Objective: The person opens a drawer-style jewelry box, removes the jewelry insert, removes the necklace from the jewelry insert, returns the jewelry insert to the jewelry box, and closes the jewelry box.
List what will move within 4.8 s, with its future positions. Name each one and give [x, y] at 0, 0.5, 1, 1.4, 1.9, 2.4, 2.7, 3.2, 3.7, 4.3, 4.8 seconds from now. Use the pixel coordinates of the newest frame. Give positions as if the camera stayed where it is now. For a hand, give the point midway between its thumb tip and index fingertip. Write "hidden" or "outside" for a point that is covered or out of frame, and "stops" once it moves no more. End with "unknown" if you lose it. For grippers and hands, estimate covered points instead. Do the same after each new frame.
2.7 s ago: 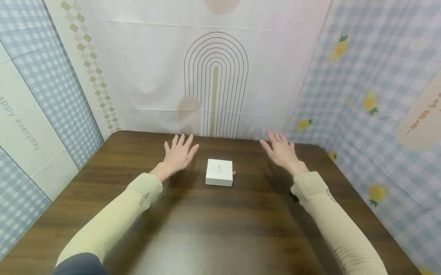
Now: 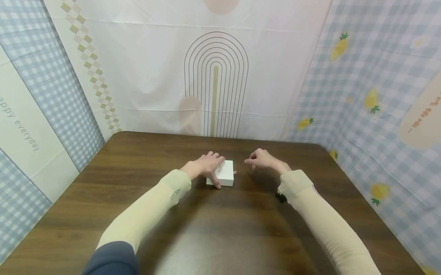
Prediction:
right hand: [249, 163] [242, 171] [239, 175] [238, 176] [238, 175] [237, 174] [238, 174] stops

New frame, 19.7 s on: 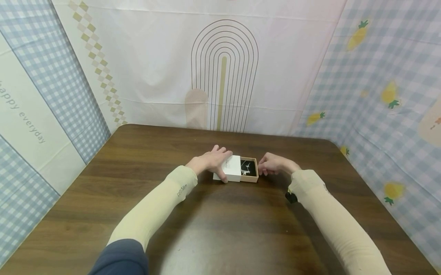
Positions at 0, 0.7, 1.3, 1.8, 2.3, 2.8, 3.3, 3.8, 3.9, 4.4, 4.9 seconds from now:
right hand: [262, 172] [262, 171] [263, 171] [264, 172] [261, 161] [255, 165] stops

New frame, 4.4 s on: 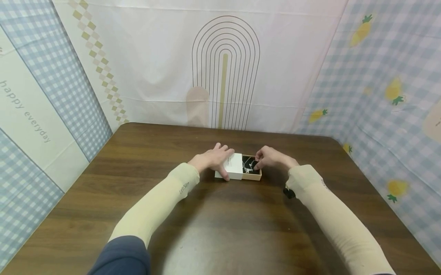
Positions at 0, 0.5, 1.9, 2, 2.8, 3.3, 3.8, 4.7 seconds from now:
black jewelry insert with silver necklace: [250, 165] [251, 164] [251, 164] [251, 163] [252, 163] [254, 162] [256, 161] [264, 155]
right hand: [258, 166] [258, 165] [256, 159] [256, 159] [259, 157] [261, 157] [263, 156] [272, 149]

